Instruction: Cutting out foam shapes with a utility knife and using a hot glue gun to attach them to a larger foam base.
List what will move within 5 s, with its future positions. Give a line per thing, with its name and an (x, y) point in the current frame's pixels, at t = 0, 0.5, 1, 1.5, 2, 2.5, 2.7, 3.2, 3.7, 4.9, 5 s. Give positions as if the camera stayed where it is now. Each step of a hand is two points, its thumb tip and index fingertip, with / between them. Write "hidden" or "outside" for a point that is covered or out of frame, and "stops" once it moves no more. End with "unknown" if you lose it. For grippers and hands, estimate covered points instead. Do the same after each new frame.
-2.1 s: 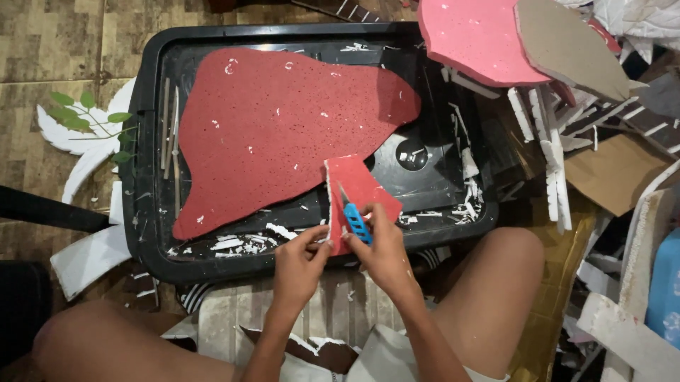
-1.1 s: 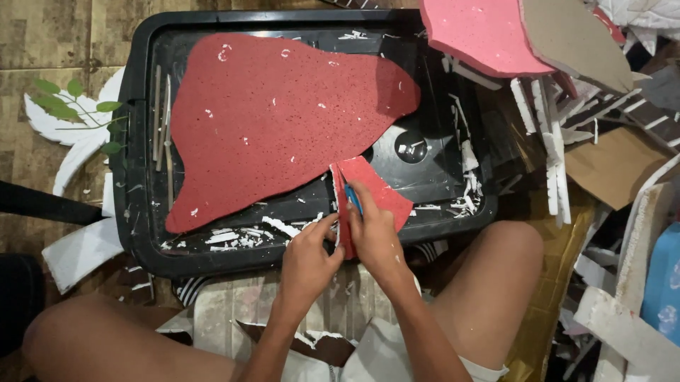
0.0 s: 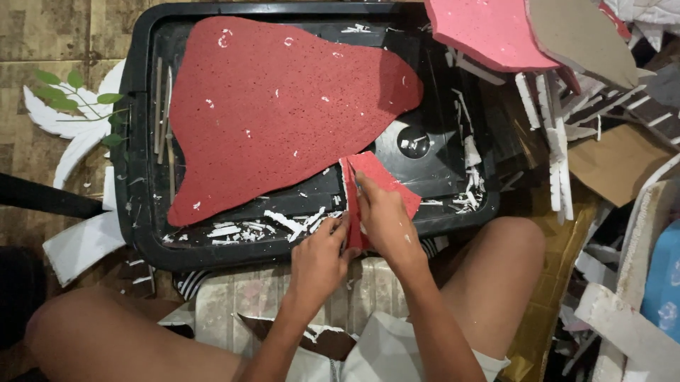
blue utility knife: (359, 189) hidden hidden hidden (368, 199) (372, 210) (373, 218) (374, 223) (376, 227) (391, 234) (390, 237)
small red foam piece with white ring: (378, 191) (371, 189) (372, 187) (374, 188) (377, 189) (379, 191) (379, 192) (380, 191) (385, 193) (393, 193) (392, 193)
left hand: (356, 251)/(348, 218) (350, 252)/(352, 231) (361, 247)/(352, 226) (363, 245)/(352, 226) (361, 243)/(351, 226) (360, 245)/(352, 230) (362, 246)/(352, 232) (364, 244)/(355, 231) (362, 246)/(356, 232) (377, 246)/(369, 240) (378, 246)/(370, 239)
right hand: (359, 196)/(353, 179) (364, 196)/(351, 181) (367, 198)/(354, 194) (372, 204)/(354, 197) (375, 212)/(363, 199) (376, 225)/(370, 208) (381, 232)/(372, 214) (380, 237)/(376, 218) (383, 242)/(378, 223) (399, 247)/(394, 228) (399, 252)/(394, 233)

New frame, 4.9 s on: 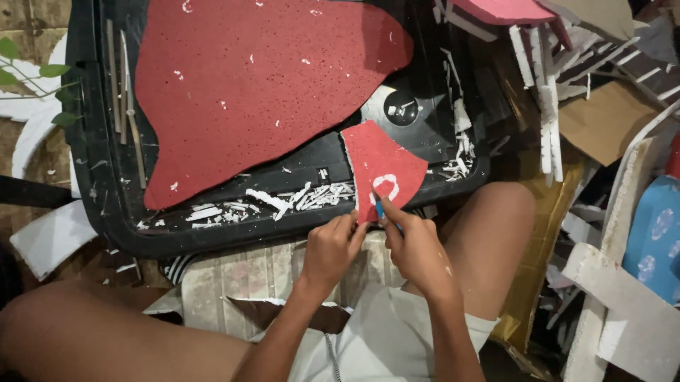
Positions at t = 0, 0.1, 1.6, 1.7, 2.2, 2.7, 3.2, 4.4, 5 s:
blue utility knife: (380, 211) (379, 214) (385, 231) (383, 232) (381, 249) (466, 229) (431, 185) (470, 202) (415, 224)
small red foam piece with white ring: (380, 169) (379, 169) (390, 184) (390, 185) (389, 183) (387, 177) (379, 159) (434, 147) (385, 167)
thin red foam strip: hidden hidden hidden hidden hidden hidden hidden (336, 196) (322, 242)
left hand: (366, 225)/(358, 219) (367, 224)/(358, 218) (405, 162)/(407, 152) (405, 162)/(407, 152) (404, 162)/(406, 150) (387, 150)/(391, 135) (356, 165)/(349, 168) (318, 215)/(320, 230) (347, 192)/(356, 196)
right hand: (389, 225)/(383, 205) (389, 230)/(383, 210) (393, 250)/(388, 223) (391, 253)/(387, 227) (387, 271)/(385, 241) (445, 235)/(449, 225) (399, 179)/(416, 184) (440, 192)/(454, 199) (386, 218)/(401, 219)

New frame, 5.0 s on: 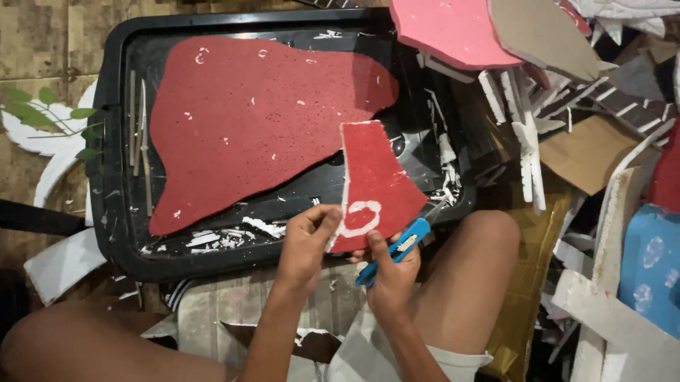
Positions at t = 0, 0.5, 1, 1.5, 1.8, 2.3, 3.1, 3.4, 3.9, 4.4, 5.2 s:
blue utility knife: (404, 244) (384, 245) (367, 243) (329, 255) (326, 255) (326, 249) (327, 243) (330, 241) (333, 237) (339, 236) (348, 229)
small red foam piece with white ring: (375, 191) (342, 205) (328, 229) (304, 230) (302, 231) (301, 231) (303, 234) (303, 235) (302, 234) (299, 235) (305, 242)
thin red foam strip: (310, 256) (295, 296) stops
left hand: (339, 213)/(348, 217) (313, 204)/(326, 197) (321, 233)/(301, 195) (302, 257)/(295, 235) (305, 259)/(294, 237) (307, 258)/(293, 240) (308, 262)/(294, 244) (307, 263)/(293, 245) (304, 261)/(289, 245) (301, 261)/(283, 248) (307, 266)/(291, 254)
right hand: (376, 238)/(391, 240) (361, 245)/(366, 241) (366, 238)/(352, 240) (326, 263)/(323, 255) (324, 267)/(319, 264) (322, 262)/(319, 261) (321, 255)/(319, 254) (325, 252)/(321, 252) (326, 248)/(325, 243) (332, 245)/(331, 239) (341, 237)/(341, 234)

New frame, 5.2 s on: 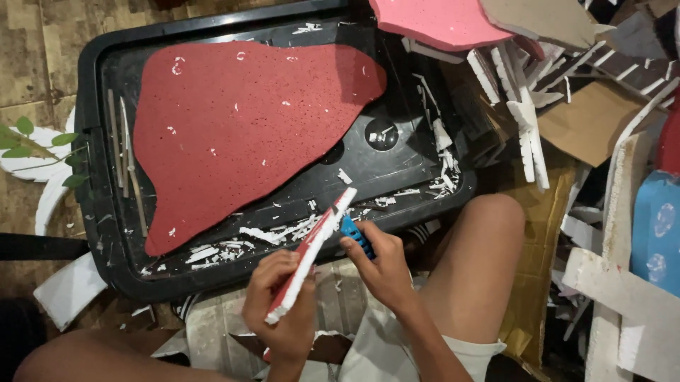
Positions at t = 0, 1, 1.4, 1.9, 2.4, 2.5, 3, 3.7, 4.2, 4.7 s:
blue utility knife: (354, 233) (359, 227) (360, 230) (362, 226) (404, 200) (396, 207) (400, 239) (407, 244) (425, 233) (418, 236)
small red foam piece with white ring: (310, 253) (312, 255) (300, 260) (307, 262) (262, 258) (266, 258) (299, 221) (327, 223) (343, 212) (334, 205)
left hand: (314, 277)/(296, 266) (313, 286)/(299, 269) (295, 277)/(278, 273) (307, 288)/(292, 275) (259, 283)/(233, 272) (265, 282)/(237, 267) (290, 274)/(259, 237) (297, 220)/(304, 244) (299, 232)/(310, 222) (301, 235)/(303, 217)
right hand: (346, 243)/(347, 239) (351, 235)/(352, 230) (351, 239)/(355, 233) (352, 236)/(354, 230) (397, 208)/(394, 211) (385, 212)/(383, 214) (362, 237)/(370, 230) (384, 238)/(383, 223) (400, 222)/(396, 213) (414, 218)/(394, 214)

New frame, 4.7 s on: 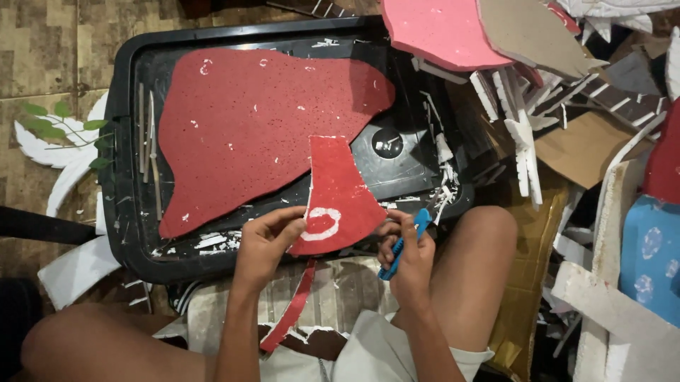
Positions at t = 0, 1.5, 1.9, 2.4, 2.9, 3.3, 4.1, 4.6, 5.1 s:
blue utility knife: (412, 233) (387, 242) (360, 244) (342, 240) (337, 237) (336, 239) (336, 237) (335, 232) (333, 233)
small red foam piece with white ring: (336, 199) (336, 225) (305, 230) (280, 223) (276, 218) (276, 220) (278, 212) (278, 206) (276, 205)
large red mushroom-cap foam: (261, 122) (253, 112) (279, 147) (277, 145) (280, 141) (281, 141) (278, 133) stops
left hand: (303, 224)/(306, 209) (264, 173)/(261, 152) (281, 208)/(289, 190) (276, 209)/(291, 194) (275, 209)/(293, 197) (275, 210)/(291, 197) (271, 208)/(287, 187) stops
right hand: (409, 216)/(391, 212) (358, 231)/(368, 234) (347, 232)/(354, 233) (343, 235)/(352, 239) (340, 235)/(349, 236) (341, 236)/(348, 235) (341, 243)/(344, 236) (342, 246)/(346, 239) (343, 246)/(348, 241)

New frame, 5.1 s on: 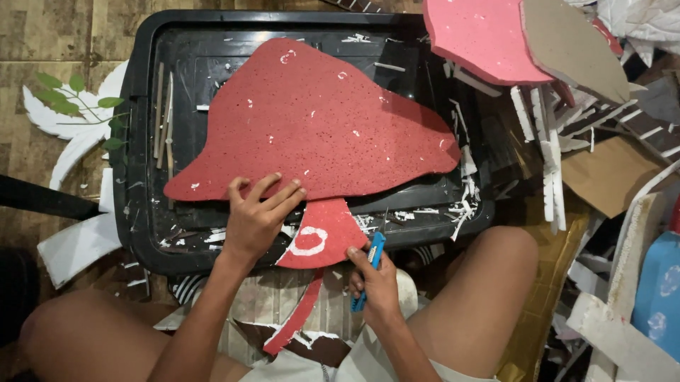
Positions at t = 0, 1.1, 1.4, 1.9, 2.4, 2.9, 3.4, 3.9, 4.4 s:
blue utility knife: (373, 259) (349, 235) (380, 215) (525, 239) (510, 243) (440, 255) stops
small red foam piece with white ring: (324, 231) (295, 282) stops
large red mushroom-cap foam: (308, 131) (279, 139) stops
dark blue hot glue gun: hidden (107, 237) (107, 237) (122, 248) (107, 240) (3, 230) (91, 195) (101, 187) (79, 198)
left hand: (286, 203)/(302, 190) (8, 249)/(8, 240) (140, 283)/(146, 285) (162, 263)/(159, 267) (152, 257)/(144, 256) (51, 260)/(18, 241) (112, 218)/(101, 193) (121, 220)/(120, 206) (130, 231)/(123, 226)
right hand: (354, 254)/(358, 248) (407, 231)/(420, 219) (443, 224)/(455, 206) (547, 264)/(550, 248) (530, 266)/(539, 253) (438, 264)/(444, 249) (311, 226)/(307, 209) (341, 216)/(339, 205) (344, 214)/(343, 203)

